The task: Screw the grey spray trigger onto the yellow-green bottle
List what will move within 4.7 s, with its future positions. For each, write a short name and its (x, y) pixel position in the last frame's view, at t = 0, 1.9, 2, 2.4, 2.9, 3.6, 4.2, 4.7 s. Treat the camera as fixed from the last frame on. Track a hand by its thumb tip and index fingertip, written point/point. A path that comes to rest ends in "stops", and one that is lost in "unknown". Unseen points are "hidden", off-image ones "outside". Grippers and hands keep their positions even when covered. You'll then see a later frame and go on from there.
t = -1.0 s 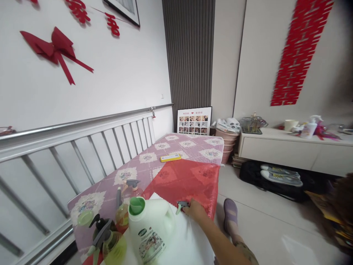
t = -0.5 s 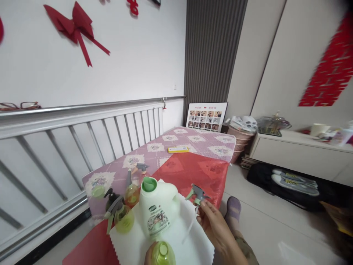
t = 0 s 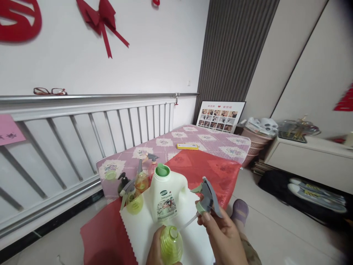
grey spray trigger: (207, 198) hidden hidden (183, 224) (182, 225) (182, 231) (180, 228) (179, 227)

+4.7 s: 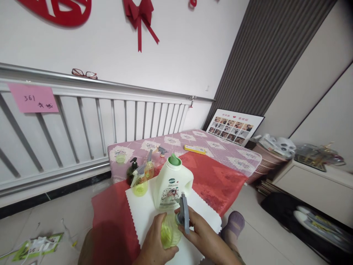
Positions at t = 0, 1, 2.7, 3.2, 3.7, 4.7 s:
grey spray trigger: (184, 213) (184, 212) (186, 213) (181, 217) (173, 218) (173, 219)
yellow-green ribbed bottle: (170, 231) (170, 232) (170, 231) (169, 229) (176, 236) (173, 240)
left hand: (171, 250)/(164, 214) (171, 250)/(165, 214) (170, 244)/(165, 213) (176, 236)/(173, 214) (173, 223)/(172, 216) (172, 219)/(170, 212)
right hand: (179, 225)/(175, 219) (178, 227)/(175, 220) (178, 223)/(176, 216) (176, 231)/(174, 220) (171, 230)/(170, 219) (171, 224)/(165, 212)

